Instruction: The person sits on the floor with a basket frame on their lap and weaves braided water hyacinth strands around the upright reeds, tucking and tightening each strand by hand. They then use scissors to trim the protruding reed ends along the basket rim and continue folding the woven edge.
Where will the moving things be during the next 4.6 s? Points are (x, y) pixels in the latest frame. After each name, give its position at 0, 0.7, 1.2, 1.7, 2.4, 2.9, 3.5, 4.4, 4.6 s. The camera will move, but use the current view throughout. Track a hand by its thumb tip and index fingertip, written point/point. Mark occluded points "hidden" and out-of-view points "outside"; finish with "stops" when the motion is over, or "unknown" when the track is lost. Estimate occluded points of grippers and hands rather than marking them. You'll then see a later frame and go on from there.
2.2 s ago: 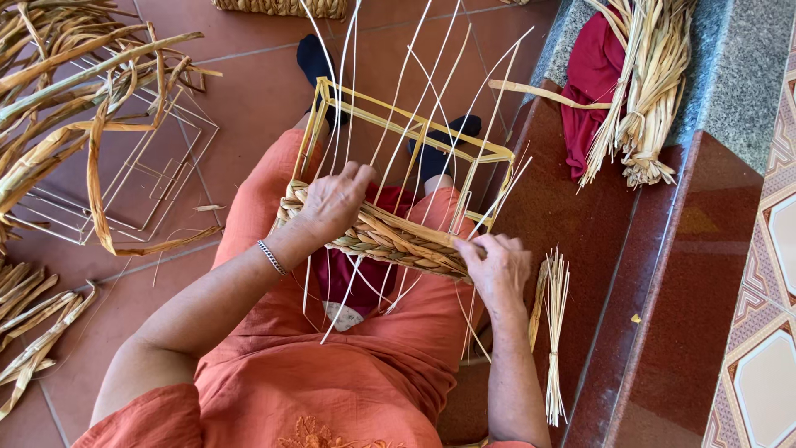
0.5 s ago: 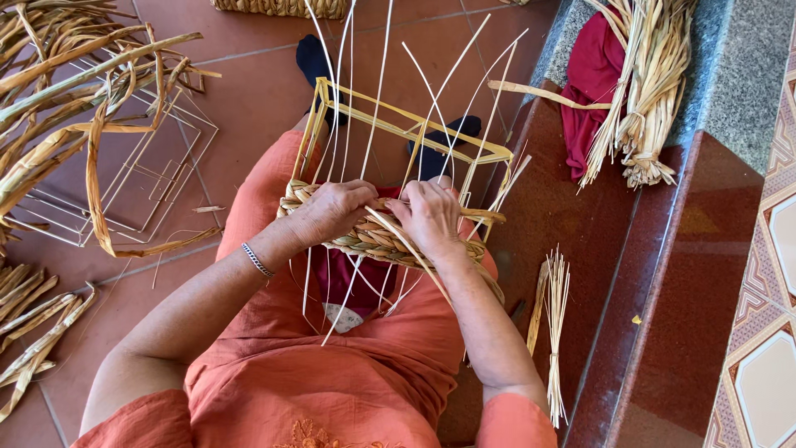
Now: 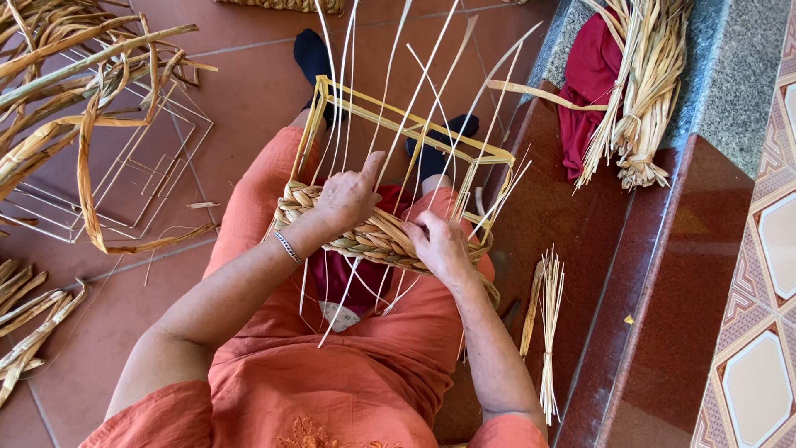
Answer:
left hand: (383, 194)/(383, 144) (377, 204)/(399, 199) (402, 181)/(394, 157) (400, 202)/(396, 206) (307, 153)/(304, 153) (305, 153)/(307, 158) (303, 153)/(306, 154) (308, 168)/(300, 145) (408, 198)/(405, 194)
right hand: (404, 225)/(413, 228) (433, 273)/(444, 265) (405, 198)/(408, 194) (397, 175)/(394, 149) (436, 240)/(431, 219) (461, 248)/(450, 262) (498, 269)/(479, 273) (518, 297)/(519, 283) (448, 265)/(457, 256)

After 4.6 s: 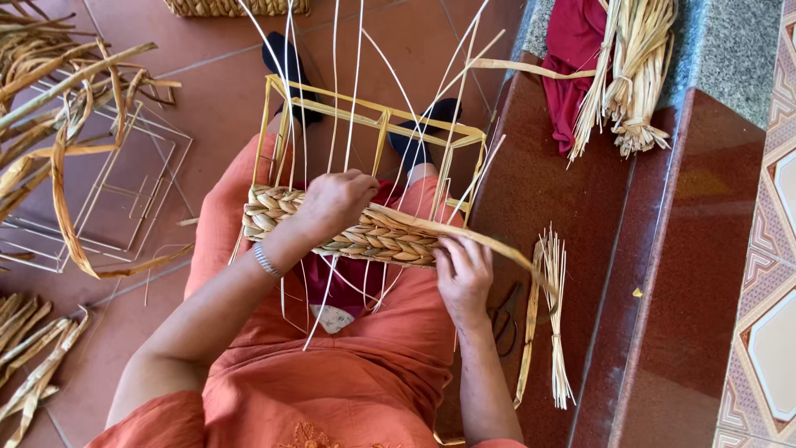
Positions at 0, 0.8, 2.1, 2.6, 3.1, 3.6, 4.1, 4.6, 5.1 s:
left hand: (382, 187)/(379, 183) (376, 224)/(394, 203) (391, 206)/(386, 199) (388, 197)/(393, 152) (392, 201)/(409, 194) (411, 240)/(404, 219) (403, 209)/(403, 197) (404, 195)/(404, 161) (408, 223)/(423, 216)
right hand: (435, 251)/(442, 240) (415, 187)/(425, 189) (395, 209)/(416, 208) (408, 232)/(418, 227) (427, 247)/(434, 238) (437, 197)/(455, 201) (413, 218)/(432, 209) (421, 228)/(440, 226) (459, 240)/(459, 239)

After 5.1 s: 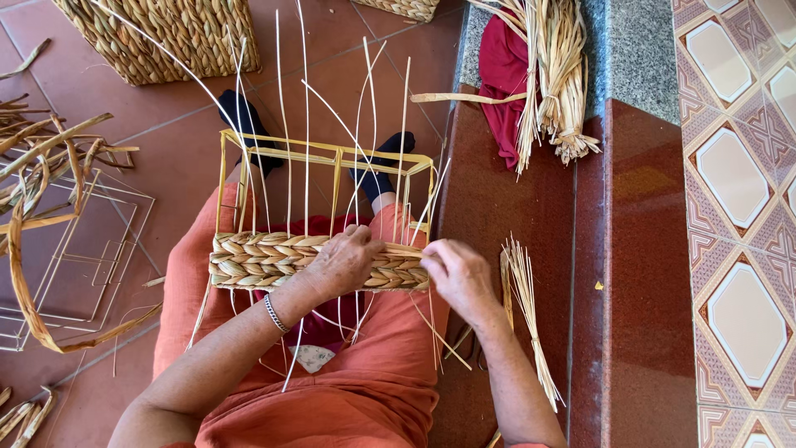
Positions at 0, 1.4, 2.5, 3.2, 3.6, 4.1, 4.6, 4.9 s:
left hand: (374, 249)/(387, 241) (386, 243)/(386, 236) (387, 227)/(379, 214) (401, 227)/(404, 224) (403, 256)/(406, 244) (405, 233)/(404, 226) (408, 234)/(392, 227) (402, 238)/(393, 204)
right hand: (425, 259)/(425, 258) (390, 242)/(399, 232) (407, 265)/(417, 266) (419, 276)/(428, 271) (424, 228)/(423, 222) (427, 242)/(428, 238) (414, 254)/(428, 246) (409, 280)/(429, 258)

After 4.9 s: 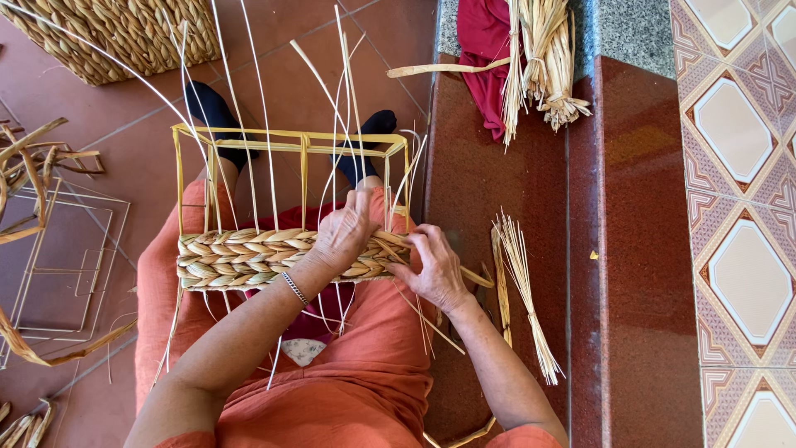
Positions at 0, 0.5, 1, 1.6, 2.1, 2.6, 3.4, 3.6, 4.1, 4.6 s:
left hand: (381, 221)/(367, 186) (386, 239)/(400, 223) (397, 229)/(391, 226) (389, 220)/(384, 203) (401, 240)/(408, 227) (397, 218)/(392, 202) (400, 216)/(393, 200) (400, 229)/(402, 216) (406, 244)/(401, 246) (298, 262)/(310, 252)
right hand: (392, 264)/(410, 239) (419, 239)/(425, 238) (413, 229)/(421, 230) (399, 236)/(413, 233) (431, 266)/(431, 257) (403, 201)/(407, 202) (406, 220)/(405, 213) (402, 228)/(400, 218) (401, 212)/(403, 206) (413, 218)/(409, 220)

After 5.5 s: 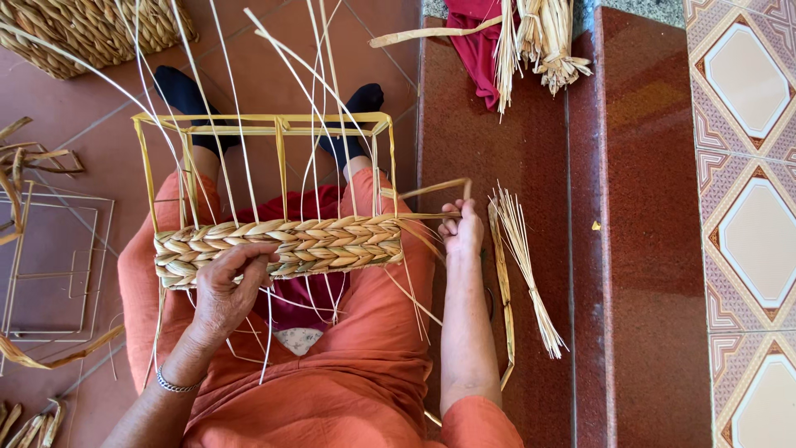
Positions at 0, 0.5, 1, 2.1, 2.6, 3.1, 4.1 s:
left hand: (264, 258)/(272, 246) (328, 245)/(331, 214) (335, 212)/(350, 205) (351, 251)/(362, 235) (385, 232)/(402, 218) (392, 198)/(393, 189) (174, 206)/(151, 184)
right hand: (474, 190)/(457, 193) (411, 194)/(402, 188) (409, 237)/(404, 243) (401, 196)/(403, 198) (401, 185)/(385, 188) (401, 179)/(386, 176) (408, 204)/(394, 199)

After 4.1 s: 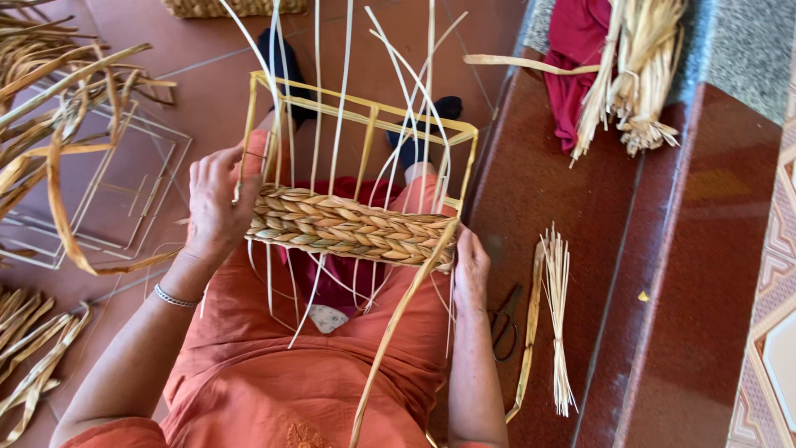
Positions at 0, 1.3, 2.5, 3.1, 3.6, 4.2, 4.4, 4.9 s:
partly woven yellow basket frame: (352, 199) (772, 206) outside hidden hidden outside stops
woven basket with protruding reed ends: (234, 7) (234, 7) (234, 7) (234, 7) outside outside outside (316, 180)
left hand: (261, 170)/(249, 144) (349, 173)/(354, 163) (281, 43)/(290, 49) (188, 25)/(209, 44) (194, 29)/(206, 42) outside (150, 44)/(118, 14) (216, 228)/(201, 194)
right hand: (466, 228)/(452, 219) outside/(782, 293) outside outside outside outside (342, 47)/(359, 17) (412, 216)/(433, 189)

